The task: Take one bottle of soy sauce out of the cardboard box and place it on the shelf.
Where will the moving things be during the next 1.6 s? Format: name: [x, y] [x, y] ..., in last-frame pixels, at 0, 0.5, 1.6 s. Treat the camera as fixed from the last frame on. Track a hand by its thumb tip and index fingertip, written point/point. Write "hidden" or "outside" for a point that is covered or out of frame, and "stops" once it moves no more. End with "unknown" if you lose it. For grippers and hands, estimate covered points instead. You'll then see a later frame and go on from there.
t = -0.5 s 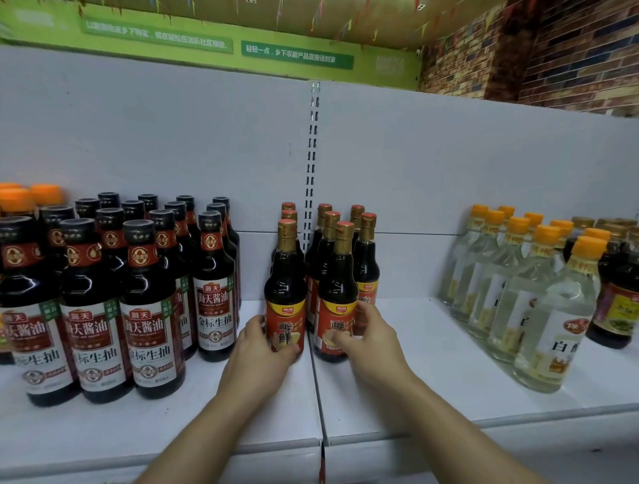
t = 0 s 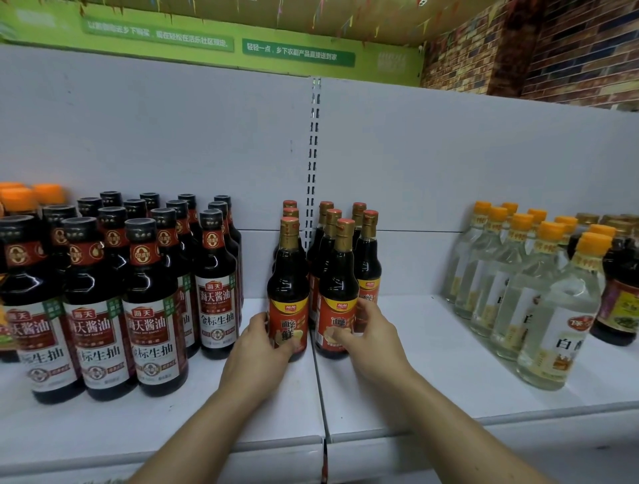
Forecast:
right hand: [329, 329]/[347, 297] [327, 329]/[347, 298] [333, 340]/[348, 317]

